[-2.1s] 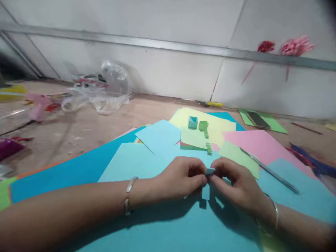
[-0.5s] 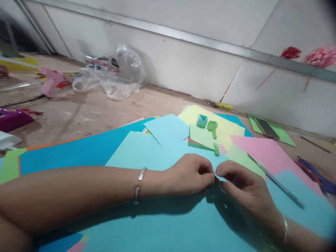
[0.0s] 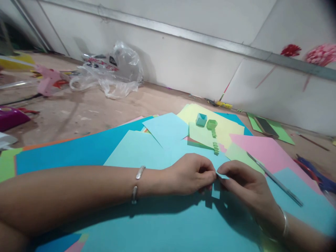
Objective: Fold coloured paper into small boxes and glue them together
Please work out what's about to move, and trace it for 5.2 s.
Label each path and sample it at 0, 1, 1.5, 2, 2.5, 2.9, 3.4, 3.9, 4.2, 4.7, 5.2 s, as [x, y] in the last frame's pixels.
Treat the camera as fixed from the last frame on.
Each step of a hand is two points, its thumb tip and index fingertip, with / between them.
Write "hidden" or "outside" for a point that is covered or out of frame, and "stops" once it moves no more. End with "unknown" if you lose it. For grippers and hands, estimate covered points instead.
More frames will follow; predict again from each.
small light blue paper cutout: [217, 182] [219, 184] [214, 181] [217, 180] [219, 176] [215, 172] [217, 169] [220, 169] [219, 168] [217, 166] [216, 167]
left hand: [214, 177]/[212, 184] [221, 178]/[216, 180] [210, 184]/[208, 189] [218, 188]/[213, 196] [214, 180]/[208, 188] [203, 171]/[206, 173] [208, 157]/[210, 157] [216, 164]/[222, 157] [208, 165]/[217, 163] [207, 172]/[222, 174] [211, 181]/[219, 177]
right hand: [221, 176]/[220, 175] [227, 174]/[221, 180] [217, 179]/[220, 192] [222, 176]/[224, 188] [224, 172]/[222, 178] [220, 166]/[214, 171] [220, 169]/[216, 175] [221, 174]/[221, 179] [224, 170]/[222, 176] [222, 167]/[217, 173] [218, 168]/[216, 175]

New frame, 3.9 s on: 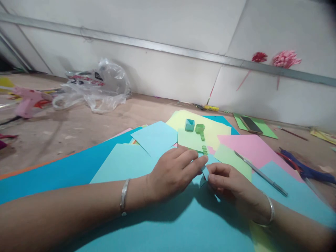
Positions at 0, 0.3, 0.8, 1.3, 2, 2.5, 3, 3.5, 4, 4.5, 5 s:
small light blue paper cutout: [205, 172] [205, 171] [204, 170] [203, 170] [202, 180] [204, 184] [207, 186] [204, 183] [204, 178] [202, 178] [204, 181]
left hand: [200, 168]/[206, 160] [195, 169]/[203, 166] [195, 176]/[209, 177] [199, 185]/[207, 180] [197, 183]/[196, 182] [196, 180]/[193, 187] [199, 185]/[198, 190] [199, 187]/[195, 193] [202, 184]/[203, 184] [192, 175]/[193, 180] [193, 177]/[194, 184]
right hand: [205, 177]/[208, 181] [207, 173]/[208, 179] [206, 169]/[204, 176] [203, 171]/[204, 178] [202, 180]/[206, 188] [203, 185]/[207, 185] [206, 187]/[211, 186] [202, 183]/[206, 185] [208, 176]/[209, 178] [207, 179]/[202, 181] [212, 177]/[205, 185]

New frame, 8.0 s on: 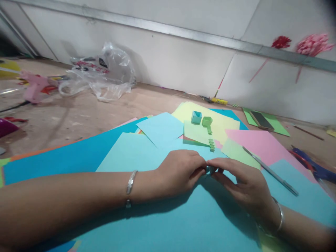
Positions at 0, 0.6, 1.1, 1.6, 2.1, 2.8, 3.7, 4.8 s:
small light blue paper cutout: [209, 169] [205, 175] [203, 175] [207, 172] [207, 173] [215, 184] [214, 171] [215, 171]
left hand: [201, 170]/[202, 172] [194, 174]/[193, 178] [194, 172]/[194, 175] [199, 173]/[201, 175] [196, 175]/[199, 177] [212, 181]/[218, 187] [216, 171]/[207, 171] [214, 178]/[205, 175]
right hand: [216, 171]/[206, 166] [212, 176]/[202, 176] [213, 176]/[204, 174] [213, 173]/[208, 168] [211, 173]/[208, 170] [215, 179]/[211, 179] [218, 176]/[217, 171] [219, 172]/[215, 162]

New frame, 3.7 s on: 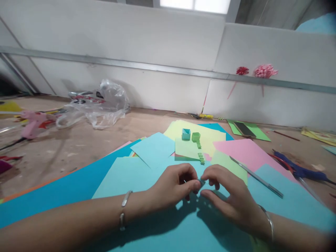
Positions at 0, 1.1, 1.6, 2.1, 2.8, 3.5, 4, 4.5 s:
scissors with red and yellow handles: [281, 162] [281, 162] [281, 162] [281, 162] [281, 162] [281, 162] [287, 164] [280, 143]
left hand: [202, 184]/[196, 185] [202, 191]/[195, 189] [193, 185]/[199, 183] [195, 186]/[196, 188] [196, 186]/[194, 190] [199, 180]/[195, 188] [200, 179]/[198, 185] [202, 183]/[200, 189]
right hand: [204, 188]/[203, 183] [205, 184]/[201, 175] [205, 175]/[205, 172] [203, 178]/[203, 176] [206, 181]/[203, 180] [217, 168]/[213, 169] [296, 158]/[296, 160] [301, 140]/[311, 144]

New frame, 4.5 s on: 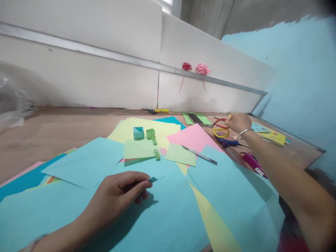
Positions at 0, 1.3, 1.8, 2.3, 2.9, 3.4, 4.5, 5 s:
small light blue paper cutout: [153, 180] [150, 176] [145, 173] [144, 173] [144, 173] [144, 174] [146, 173] [147, 181]
scissors with red and yellow handles: [215, 127] hidden [191, 185] [178, 187] [174, 186] [175, 188] [207, 139] [205, 140]
left hand: [151, 182]/[151, 188] [152, 179]/[149, 184] [149, 174]/[147, 179] [148, 175]/[148, 177] [148, 175]/[148, 179] [149, 175]/[149, 180] [150, 175]/[150, 173] [146, 184]/[153, 161]

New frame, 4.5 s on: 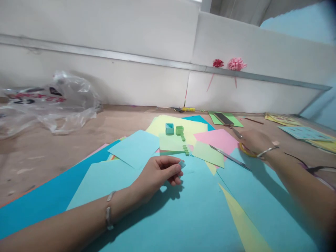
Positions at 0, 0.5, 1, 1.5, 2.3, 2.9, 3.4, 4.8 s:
small light blue paper cutout: [182, 164] [183, 171] [186, 172] [188, 173] [187, 177] [187, 179] [188, 177] [180, 166]
left hand: [186, 167]/[184, 165] [183, 174]/[187, 155] [183, 176]/[184, 184] [184, 178]/[184, 188] [183, 180]/[185, 188] [181, 182]/[186, 191] [181, 180]/[187, 188] [175, 170]/[183, 172]
right hand: [238, 133]/[242, 142] [183, 174]/[183, 179] [190, 168]/[187, 173] [192, 170]/[193, 177] [192, 173]/[190, 178] [190, 176]/[187, 182] [192, 172]/[189, 178] [187, 189]/[181, 161]

